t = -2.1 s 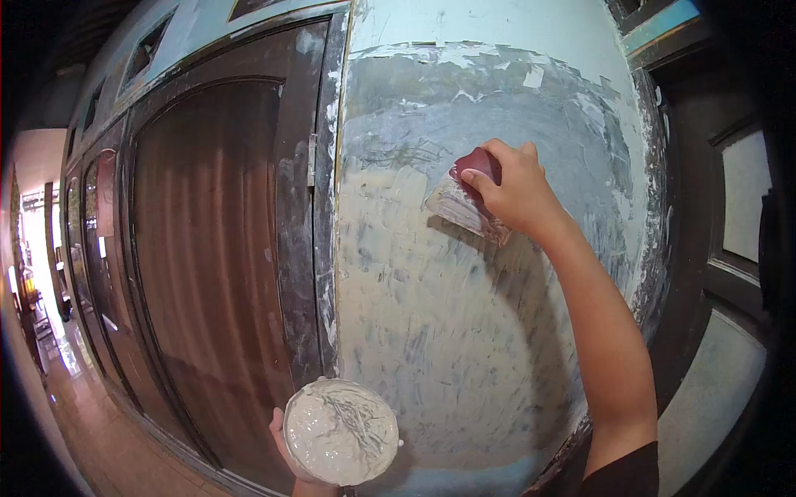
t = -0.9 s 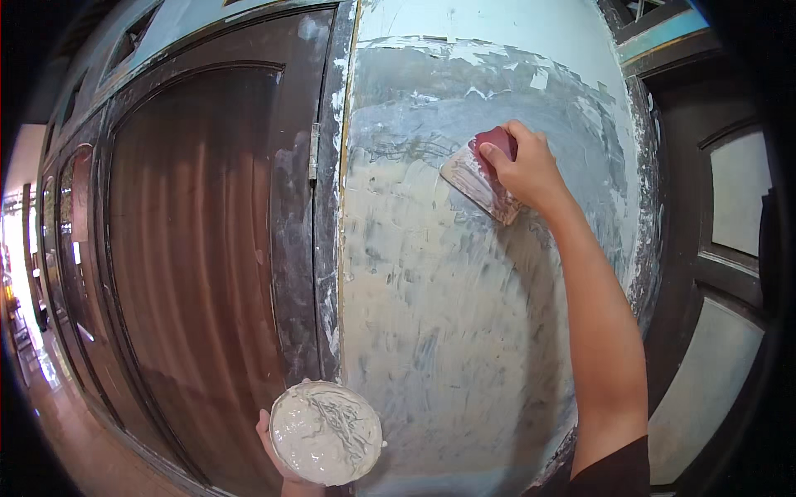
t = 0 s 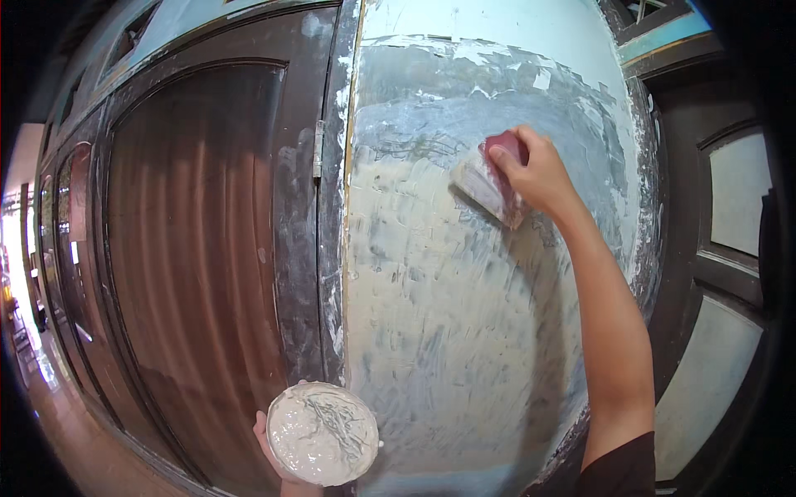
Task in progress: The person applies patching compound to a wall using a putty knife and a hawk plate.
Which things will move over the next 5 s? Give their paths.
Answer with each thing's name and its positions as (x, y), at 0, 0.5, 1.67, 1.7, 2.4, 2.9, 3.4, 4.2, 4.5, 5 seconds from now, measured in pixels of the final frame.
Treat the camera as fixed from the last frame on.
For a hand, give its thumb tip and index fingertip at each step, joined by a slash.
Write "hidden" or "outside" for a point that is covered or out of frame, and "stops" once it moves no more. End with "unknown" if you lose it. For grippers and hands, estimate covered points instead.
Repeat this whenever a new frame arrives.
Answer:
putty knife with dark red handle: (493, 178) (511, 150) (478, 397) (479, 397) (495, 387) (511, 166) (493, 188) (483, 192) (491, 195) (491, 206)
round tub of white patching compound: (322, 434) (323, 423) (407, 449) (410, 449) (412, 440) (372, 432) (339, 433) (322, 429) (312, 431) (319, 428)
left hand: (252, 411)/(298, 384) (239, 402)/(289, 369) (310, 428)/(385, 380) (313, 430)/(389, 382) (323, 418)/(393, 376) (285, 410)/(347, 374) (254, 412)/(312, 373) (247, 407)/(300, 374) (235, 408)/(284, 376) (241, 404)/(291, 374)
right hand: (490, 153)/(502, 142) (524, 144)/(525, 130) (485, 442)/(471, 436) (486, 443)/(473, 436) (508, 410)/(501, 399) (523, 142)/(519, 127) (492, 167)/(499, 152) (489, 171)/(498, 154) (497, 170)/(506, 155) (498, 185)/(509, 167)

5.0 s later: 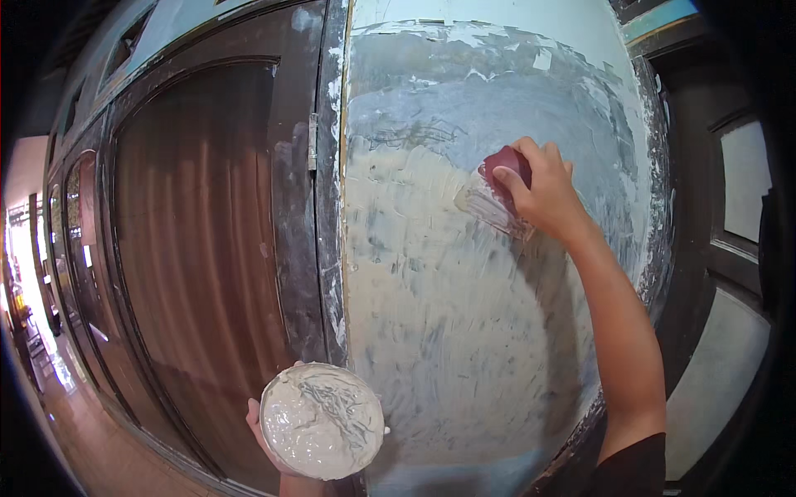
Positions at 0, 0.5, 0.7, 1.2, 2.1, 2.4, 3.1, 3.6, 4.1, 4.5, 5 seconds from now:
putty knife with dark red handle: (496, 191) (477, 258) (452, 391) (483, 423) (509, 411) (518, 369) (496, 191) (493, 187) (510, 177) (490, 183) (493, 182)
round tub of white patching compound: (322, 420) (343, 419) (351, 413) (384, 422) (426, 429) (421, 423) (370, 427) (366, 428) (363, 429) (357, 435) (353, 437)
left hand: (246, 397)/(295, 366) (257, 395)/(316, 361) (271, 387)/(327, 357) (299, 402)/(362, 366) (339, 412)/(406, 373) (333, 407)/(396, 368) (284, 413)/(339, 370) (278, 413)/(333, 372) (278, 414)/(333, 374) (267, 422)/(320, 381) (268, 422)/(322, 381)
right hand: (502, 169)/(514, 151) (515, 265)/(513, 254) (471, 425)/(457, 426) (496, 459)/(483, 463) (516, 441)/(515, 444) (530, 379)/(531, 377) (487, 173)/(502, 157) (488, 166)/(506, 152) (504, 154)/(522, 146) (494, 162)/(512, 150) (498, 158)/(519, 148)

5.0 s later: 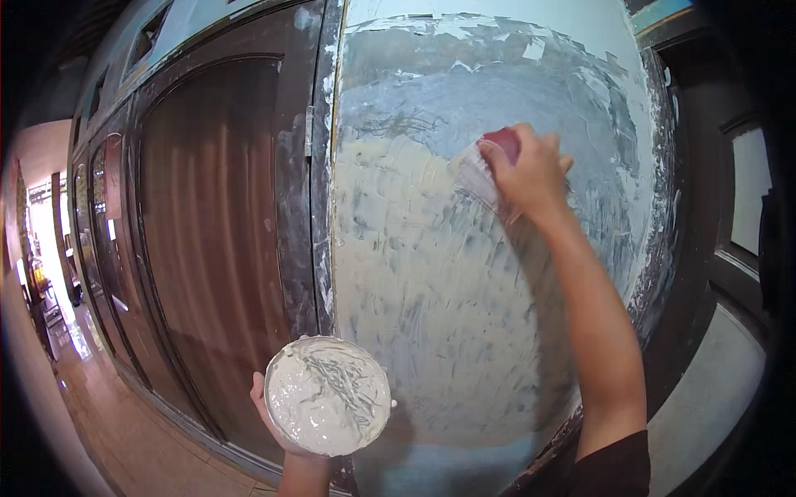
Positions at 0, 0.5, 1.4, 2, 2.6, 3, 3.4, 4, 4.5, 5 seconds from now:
putty knife with dark red handle: (485, 171) (459, 297) (474, 419) (430, 460) (404, 476) (401, 480) (392, 490) (395, 490) (393, 491) (401, 489)
round tub of white patching compound: (327, 395) (361, 402) (401, 456) (375, 471) (352, 484) (350, 495) outside outside outside outside
left hand: (255, 371)/(306, 341) (284, 374)/(340, 348) (342, 439)/(385, 419) (339, 447)/(372, 441) (322, 458)/(357, 453) (320, 464)/(359, 462) (318, 463)/(356, 467) (327, 467)/(365, 472) stops
right hand: (489, 148)/(514, 139) (495, 290)/(489, 276) (499, 414)/(493, 408) (440, 483)/(419, 475) outside/(378, 492) outside/(379, 496) outside outside outside outside

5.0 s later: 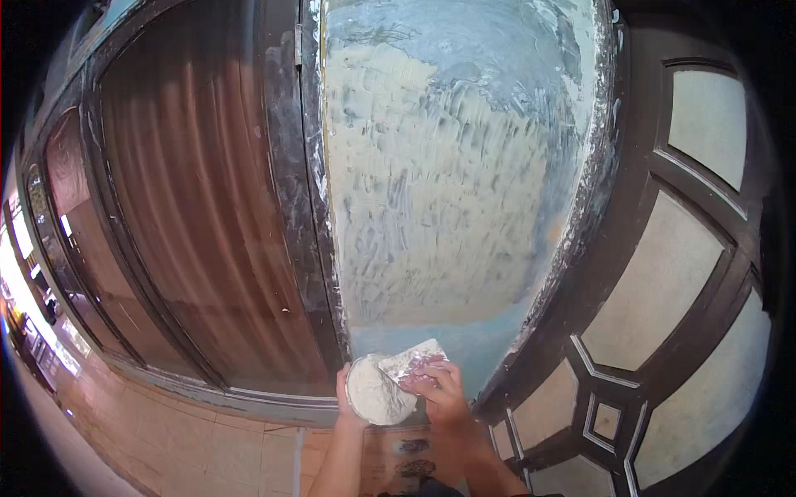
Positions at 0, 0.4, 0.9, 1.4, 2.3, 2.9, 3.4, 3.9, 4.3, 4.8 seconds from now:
putty knife with dark red handle: (414, 363) (422, 344) (455, 291) (488, 114) (460, 82) (467, 72) (470, 72) (474, 72) (472, 73) (479, 80)
round tub of white patching compound: (381, 389) (384, 371) (380, 374) hidden hidden (369, 362) stops
left hand: (343, 363)/(377, 356) (341, 354)/(372, 342) (337, 363)/(364, 346) unknown
right hand: (425, 388)/(407, 383) (437, 353)/(428, 348) (471, 287)/(464, 278) (494, 103)/(509, 91) (464, 67)/(474, 57) (467, 58)/(478, 50) (474, 55)/(487, 49) (480, 55)/(494, 49) (478, 56)/(493, 54) (486, 63)/(499, 59)

